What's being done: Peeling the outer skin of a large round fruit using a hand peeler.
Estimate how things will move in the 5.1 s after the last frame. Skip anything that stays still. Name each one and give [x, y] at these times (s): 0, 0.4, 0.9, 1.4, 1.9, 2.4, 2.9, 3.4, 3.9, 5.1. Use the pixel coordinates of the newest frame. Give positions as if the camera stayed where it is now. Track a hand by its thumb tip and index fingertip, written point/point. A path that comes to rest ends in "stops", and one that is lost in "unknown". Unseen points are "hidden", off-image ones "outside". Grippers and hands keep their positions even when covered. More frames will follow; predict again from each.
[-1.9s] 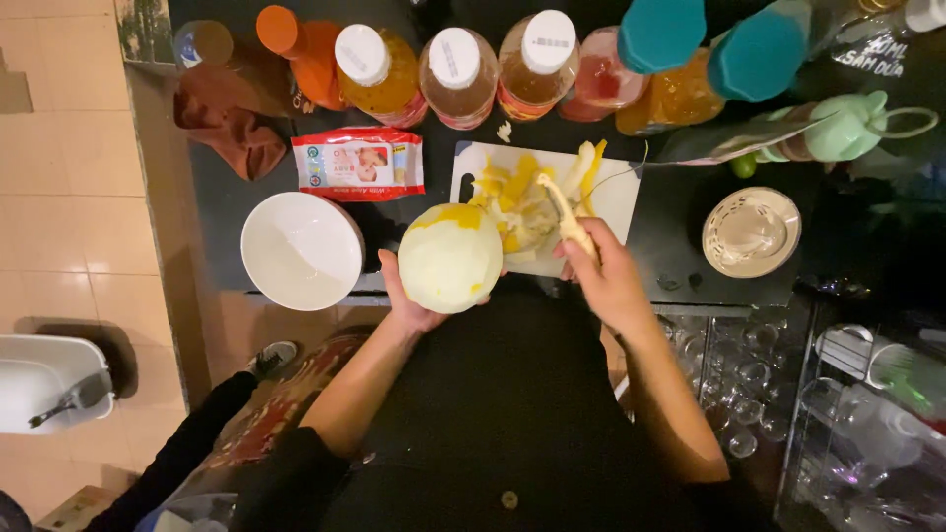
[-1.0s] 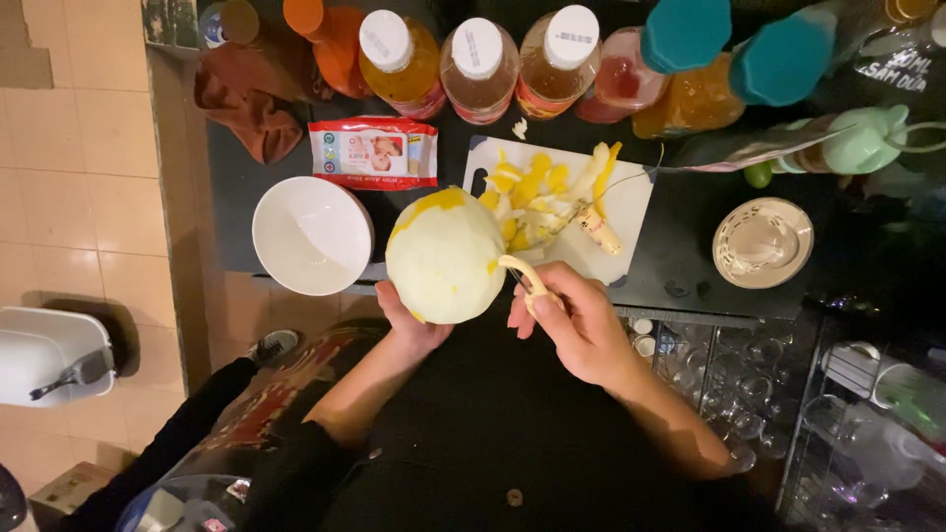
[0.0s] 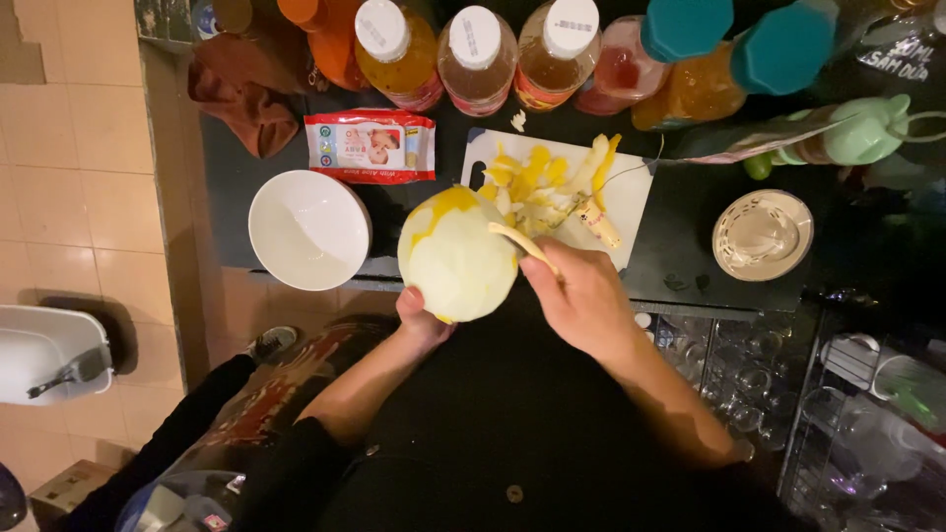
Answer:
large round pale melon with yellow skin: [458, 254] [456, 251] [458, 246] [456, 248] [472, 276] [442, 255] [469, 251] [472, 254] [485, 254] [486, 262]
cream-colored hand peeler: [532, 250] [539, 260] [529, 266] [524, 265] [534, 225] [551, 238] [521, 272] [521, 265] [519, 263] [524, 269]
left hand: [412, 288]/[459, 230] [395, 278]/[455, 223] [397, 274]/[454, 225] [405, 278]/[451, 222] [417, 292]/[459, 223] [434, 304]/[407, 214] [473, 291]/[439, 207] [480, 290]/[450, 211] [500, 281]/[471, 213] [499, 286]/[475, 221]
right hand: [527, 261]/[531, 270] [535, 268]/[535, 255] [521, 276]/[531, 267] [511, 272]/[525, 264] [530, 237]/[537, 236] [550, 246]/[560, 241] [506, 278]/[519, 267] [512, 266]/[522, 257] [509, 265]/[524, 257] [513, 271]/[513, 250]

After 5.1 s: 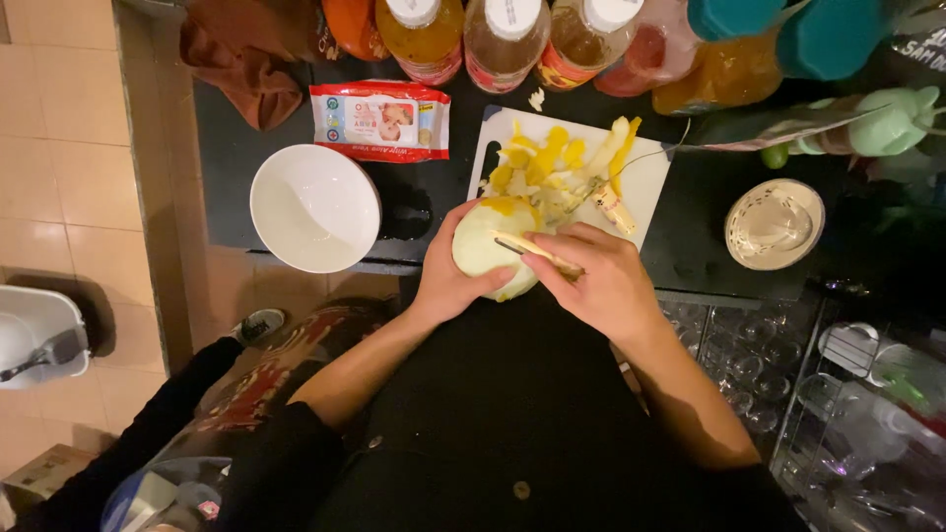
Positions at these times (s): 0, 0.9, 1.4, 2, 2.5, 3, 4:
large round pale melon with yellow skin: [497, 247] [499, 247] [499, 248] [502, 255] [516, 264] [488, 243] [503, 264]
cream-colored hand peeler: [541, 254] [537, 253] [540, 237] [550, 227] [569, 206] [579, 228] [535, 252]
left hand: [510, 272]/[484, 203] [515, 271]/[487, 207] [514, 272]/[483, 207] [506, 287]/[485, 210] [515, 313]/[500, 212] [500, 295]/[463, 191] [516, 310]/[494, 215]
right hand: [530, 256]/[529, 235] [529, 263]/[528, 232] [536, 248]/[543, 226] [551, 241]/[550, 228] [566, 219]/[568, 209] [578, 239]/[576, 218] [532, 268]/[538, 240]

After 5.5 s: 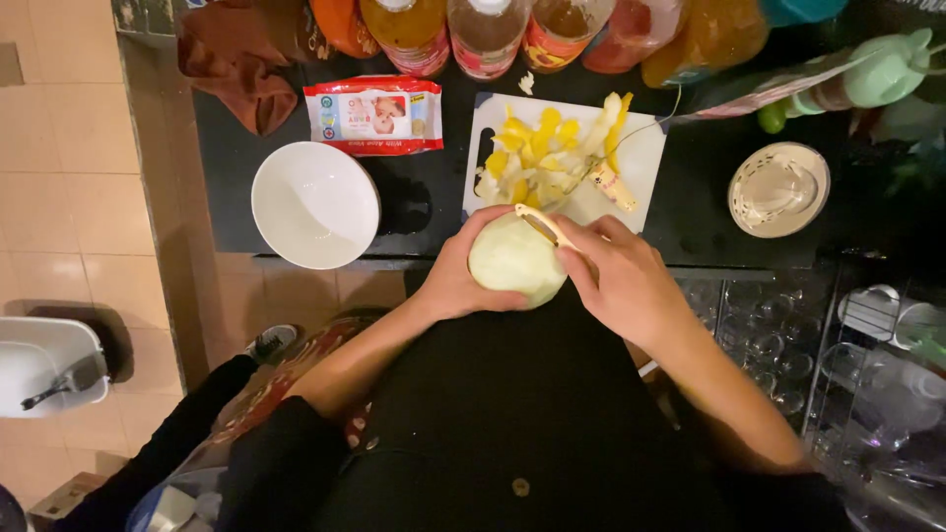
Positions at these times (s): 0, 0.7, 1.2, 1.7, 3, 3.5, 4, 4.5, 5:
large round pale melon with yellow skin: [517, 260] [502, 230] [499, 234] [499, 234] [504, 235] stops
cream-colored hand peeler: [554, 232] [592, 173] [568, 220] [557, 212] [557, 213] [563, 218] [564, 228] [566, 233] [559, 223]
left hand: [524, 301]/[512, 211] [513, 278]/[479, 182] [509, 282]/[480, 185] [508, 280]/[478, 185] [515, 283]/[486, 186] stops
right hand: [560, 257]/[548, 218] [602, 197]/[594, 166] [557, 230]/[559, 222] [549, 222]/[549, 196] [547, 221]/[562, 209] [555, 227]/[570, 214] [551, 237]/[564, 220] [558, 239]/[568, 227] [547, 230]/[563, 224]

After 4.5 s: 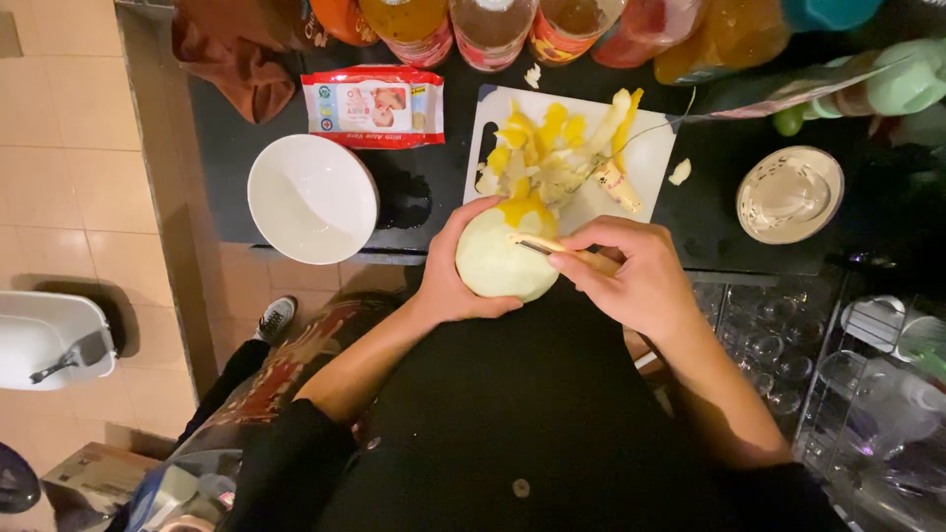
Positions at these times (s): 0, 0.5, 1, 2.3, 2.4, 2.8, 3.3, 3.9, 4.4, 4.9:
large round pale melon with yellow skin: [507, 251] [506, 251] [510, 261] [496, 276] [497, 267] [458, 194] [465, 189] [439, 232] [442, 231] [427, 220]
cream-colored hand peeler: [566, 253] [559, 244] [578, 245] [561, 252] [559, 250] [587, 219] [514, 266] [626, 256] [550, 285] [604, 197]
left hand: [517, 304]/[496, 199] [518, 298]/[491, 200] [517, 314]/[490, 214] [463, 296]/[509, 217] [453, 282]/[505, 209] [387, 185]/[464, 154] [412, 202]/[465, 167] [437, 201]/[481, 196] [389, 213]/[489, 201] [361, 225]/[463, 182]
right hand: [557, 259]/[569, 247] [546, 251]/[563, 244] [575, 247]/[585, 239] [549, 267]/[565, 249] [551, 263]/[564, 251] [581, 233]/[583, 220] [486, 241]/[488, 209] [579, 235]/[579, 232] [506, 261]/[507, 243] [584, 205]/[582, 180]

